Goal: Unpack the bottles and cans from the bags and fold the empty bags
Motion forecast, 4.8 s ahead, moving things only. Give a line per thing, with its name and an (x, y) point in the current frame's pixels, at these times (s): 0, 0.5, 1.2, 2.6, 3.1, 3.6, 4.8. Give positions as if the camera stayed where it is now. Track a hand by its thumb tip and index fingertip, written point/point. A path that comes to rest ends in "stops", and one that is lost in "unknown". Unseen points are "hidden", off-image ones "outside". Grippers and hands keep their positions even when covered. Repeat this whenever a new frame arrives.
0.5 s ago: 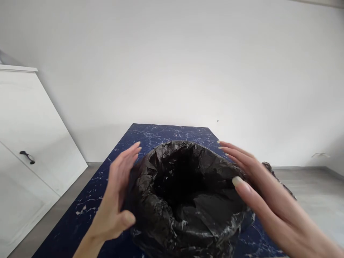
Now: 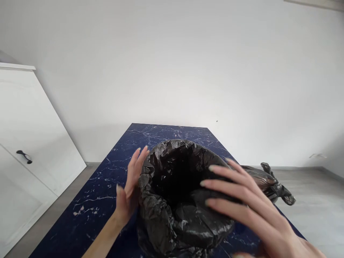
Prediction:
small bin with black liner: (185, 197) (176, 165) (212, 138) (219, 138) stops
black plastic bag: (263, 183) (263, 183) (263, 183) (196, 176) (191, 176) (174, 171) (168, 176)
left hand: (123, 182)/(139, 149) (145, 162)/(144, 161) (147, 166)/(146, 166) (149, 166)/(147, 166) (157, 172)/(157, 171) (158, 174)/(159, 175) (167, 185)/(166, 183)
right hand: (229, 252)/(209, 197) (182, 177)/(191, 174) (213, 132)/(218, 129) (228, 202)/(227, 181) (210, 201)/(215, 195) (181, 192)/(178, 191) (183, 184)/(181, 184)

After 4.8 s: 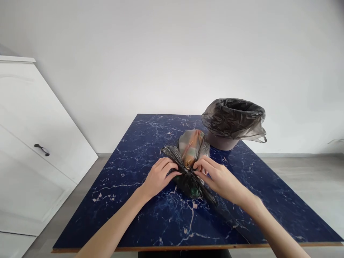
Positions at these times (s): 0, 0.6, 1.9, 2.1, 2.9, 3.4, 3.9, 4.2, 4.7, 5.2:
black plastic bag: (191, 162) (192, 162) (188, 161) (188, 161) (189, 166) (184, 181) (181, 179) (180, 179) (183, 177) (190, 162)
left hand: (180, 172)/(178, 171) (176, 168)/(175, 167) (158, 152)/(158, 153) (157, 153)/(155, 150) (172, 193)/(186, 186) (169, 197)/(167, 209) (164, 190)/(163, 181) (168, 190)/(163, 170) (178, 177)/(177, 168) (140, 161)/(121, 149)
right hand: (197, 171)/(195, 171) (206, 163)/(205, 163) (214, 159)/(214, 161) (209, 160)/(212, 159) (205, 183)/(207, 167) (222, 202)/(218, 185) (221, 145)/(216, 142) (217, 150)/(208, 147) (217, 154)/(210, 152) (233, 144)/(224, 145)

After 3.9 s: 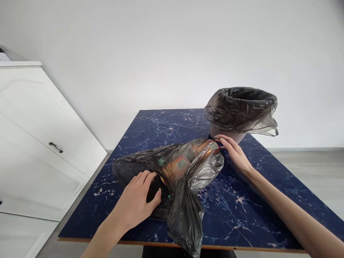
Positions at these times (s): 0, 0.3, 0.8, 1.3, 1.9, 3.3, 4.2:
black plastic bag: (177, 176) (177, 176) (180, 174) (189, 158) (189, 162) (190, 157) (190, 161)
orange soda can: hidden hidden hidden (130, 157) (116, 152) (119, 152) (119, 152)
clear bottle with teal cap: hidden hidden hidden hidden hidden (137, 123) (122, 135)
left hand: (159, 188)/(158, 179) (164, 187)/(159, 167) (174, 174)/(173, 164) (132, 158)/(114, 146) (124, 149)/(101, 141) (128, 108)/(122, 107) (122, 119)/(116, 119)
right hand: (221, 140)/(217, 136) (216, 145)/(208, 142) (216, 149)/(209, 147) (236, 138)/(226, 139) (232, 139)/(224, 140) (238, 137)/(228, 137) (236, 137)/(227, 138)

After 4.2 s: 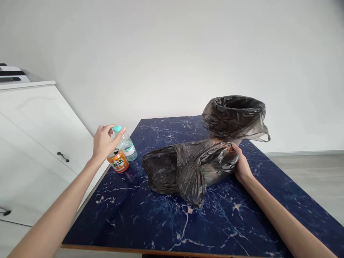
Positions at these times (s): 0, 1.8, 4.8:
black plastic bag: (189, 168) (181, 179) (216, 185)
right hand: (232, 145)/(224, 145) (216, 155)/(208, 152) (239, 151)/(240, 148)

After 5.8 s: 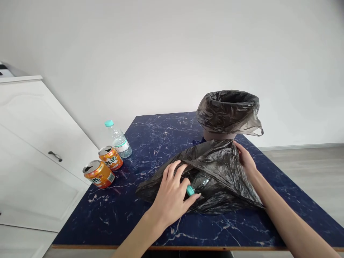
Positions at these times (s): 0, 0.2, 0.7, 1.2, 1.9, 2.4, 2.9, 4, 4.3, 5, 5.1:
black plastic bag: (210, 178) (214, 176) (210, 178) (210, 178) (210, 179) (213, 179) (204, 195) (207, 204) (209, 202) (192, 198) (192, 199)
clear bottle with teal cap: (200, 183) (196, 182) (123, 169) (116, 161) (114, 159) stops
left hand: (198, 193)/(189, 187) (188, 192)/(181, 188) (90, 166)/(102, 161) (102, 143)/(102, 142) (107, 139)/(101, 136) (163, 189)/(168, 187) (167, 171)/(171, 170) outside/(194, 253) (197, 244)/(204, 245) (119, 223)/(129, 200) (125, 201)/(137, 191)

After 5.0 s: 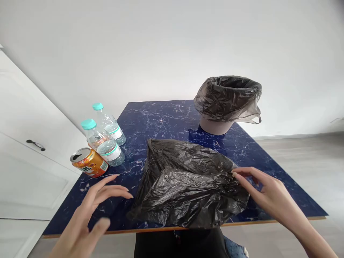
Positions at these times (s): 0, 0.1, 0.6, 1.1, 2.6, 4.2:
black plastic bag: (188, 184) (188, 185) (186, 180) (189, 180) (173, 187) (191, 185)
left hand: (114, 212)/(124, 189) (120, 190)/(132, 180) (175, 155)/(171, 143) (182, 155)/(182, 148) (192, 173)/(186, 153) (163, 217)/(174, 188)
right hand: (236, 176)/(234, 175) (237, 178)/(233, 176) (216, 210)/(208, 191) (220, 214)/(213, 198) (198, 171)/(198, 155) (221, 193)/(216, 169)

